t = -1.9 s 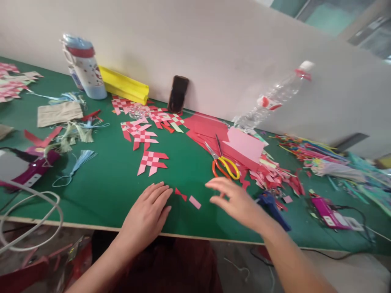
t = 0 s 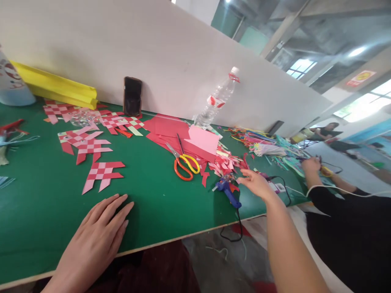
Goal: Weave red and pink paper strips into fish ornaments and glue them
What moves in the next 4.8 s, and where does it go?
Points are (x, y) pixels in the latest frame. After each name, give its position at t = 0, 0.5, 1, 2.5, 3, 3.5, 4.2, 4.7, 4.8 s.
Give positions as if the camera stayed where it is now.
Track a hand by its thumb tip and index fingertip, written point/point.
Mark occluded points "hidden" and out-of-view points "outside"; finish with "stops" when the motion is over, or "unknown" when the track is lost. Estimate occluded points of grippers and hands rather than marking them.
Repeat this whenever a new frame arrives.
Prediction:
left hand: (126, 222)/(133, 203) (124, 221)/(134, 203) (121, 199)/(133, 186) (88, 110)/(84, 108) (87, 111)/(82, 108) unknown
right hand: (237, 175)/(238, 172) (233, 171)/(233, 168) (205, 151)/(206, 144) (147, 163)/(141, 165) (146, 163)/(141, 166) (146, 162)/(141, 166) (146, 162)/(142, 165) (112, 130)/(109, 132) (104, 118)/(103, 118)

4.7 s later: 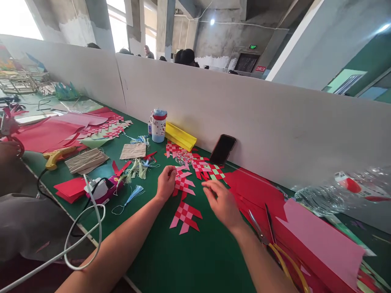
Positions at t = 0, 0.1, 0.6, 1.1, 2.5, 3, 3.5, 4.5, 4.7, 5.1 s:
scissors with orange and yellow handles: (275, 254) (275, 254) (275, 254) (275, 254) (275, 254) (275, 254) (270, 255) (298, 258) stops
left hand: (174, 170)/(176, 171) (173, 169)/(175, 169) (175, 168)/(176, 169) (176, 168)/(177, 169) (174, 175)/(175, 172) (175, 177)/(175, 173) (177, 177)/(177, 175) (182, 181)/(181, 177) stops
right hand: (206, 187)/(201, 186) (200, 170)/(198, 169) (191, 159)/(193, 156) (189, 158)/(191, 155) outside outside (279, 273)/(282, 264) outside/(281, 280) (273, 275)/(276, 265) outside/(266, 272)

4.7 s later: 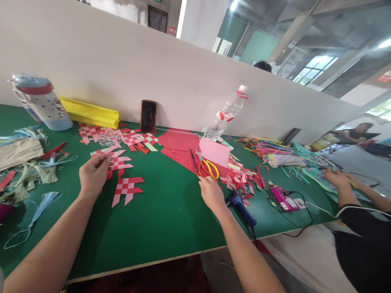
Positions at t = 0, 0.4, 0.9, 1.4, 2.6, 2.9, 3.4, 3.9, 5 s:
jagged red paper scrap: (217, 191) (217, 191) (217, 191) (193, 195) (209, 200) (207, 203) hidden hidden hidden
right hand: (197, 184)/(198, 178) (205, 193)/(194, 185) (206, 197)/(194, 190) (202, 205)/(193, 191) (216, 199)/(212, 202) (213, 203)/(208, 200) (240, 175)/(242, 171) (234, 174)/(236, 171) (193, 163)/(196, 158)

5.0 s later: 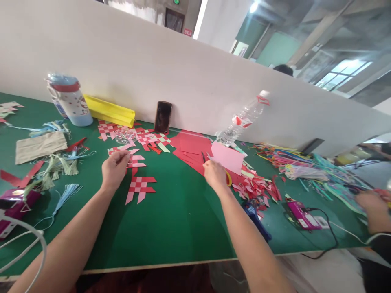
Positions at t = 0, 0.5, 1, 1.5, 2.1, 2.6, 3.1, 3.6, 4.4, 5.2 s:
blue hot glue gun: (257, 220) (257, 220) (277, 221) (311, 228) (267, 221) (197, 182) (196, 184) (196, 186) stops
left hand: (130, 154)/(130, 152) (133, 156)/(131, 153) (145, 162)/(143, 159) (161, 172)/(157, 170) (178, 187)/(176, 185) (164, 174)/(164, 172) (167, 177)/(165, 177) (168, 180)/(166, 178) stops
right hand: (206, 167)/(209, 162) (264, 204)/(262, 200) (271, 226)/(273, 213) (293, 221)/(288, 225) (257, 210)/(247, 206) (197, 182)/(189, 187) (195, 188)/(189, 198) (193, 192)/(192, 200) (190, 194)/(195, 202) (190, 193)/(195, 200)

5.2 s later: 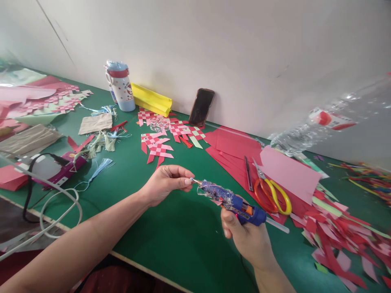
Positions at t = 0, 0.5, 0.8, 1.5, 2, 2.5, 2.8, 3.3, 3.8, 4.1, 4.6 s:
red and pink woven paper fish: (159, 183) (159, 183) (159, 183) (159, 183) (159, 183) (159, 183) (159, 183) (159, 183) (163, 184) (166, 192) (179, 249)
blue hot glue gun: (234, 203) (235, 204) (234, 203) (252, 195) (301, 264) (293, 274) stops
small googly eye: (192, 180) (192, 180) (192, 180) (192, 177) (192, 181) (196, 221) (192, 252) (193, 258) (254, 265) (269, 265) hidden
left hand: (194, 181)/(191, 178) (193, 181)/(192, 178) (193, 180)/(192, 179) (192, 178)/(190, 175) (193, 183)/(192, 179) (197, 226)/(195, 213) (193, 263)/(189, 228) (193, 270)/(191, 233) (162, 195)/(168, 184) (164, 216)/(168, 191) outside/(180, 250)
right hand: (223, 208)/(227, 219) (224, 207)/(228, 222) (223, 208)/(226, 219) (242, 194)/(231, 203) (294, 271)/(296, 249) (272, 287)/(264, 260) (192, 266)/(189, 249) (193, 264)/(189, 266) (254, 271)/(246, 265) (273, 271)/(264, 263) (183, 222)/(179, 219)

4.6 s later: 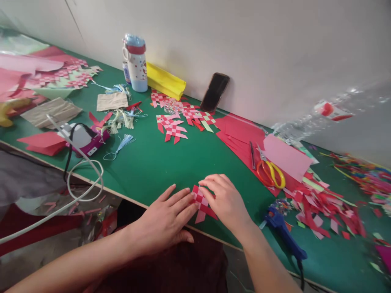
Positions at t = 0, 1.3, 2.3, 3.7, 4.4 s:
red and pink woven paper fish: (202, 202) (197, 199) (197, 201) (216, 221) (221, 223)
left hand: (195, 246)/(199, 207) (188, 234)/(193, 205) (188, 236)/(193, 206) (200, 228)/(207, 212) (218, 228)/(219, 195)
right hand: (201, 186)/(197, 186) (196, 186)/(194, 186) (207, 193)/(195, 186) (272, 253)/(264, 277) (226, 240)/(221, 240)

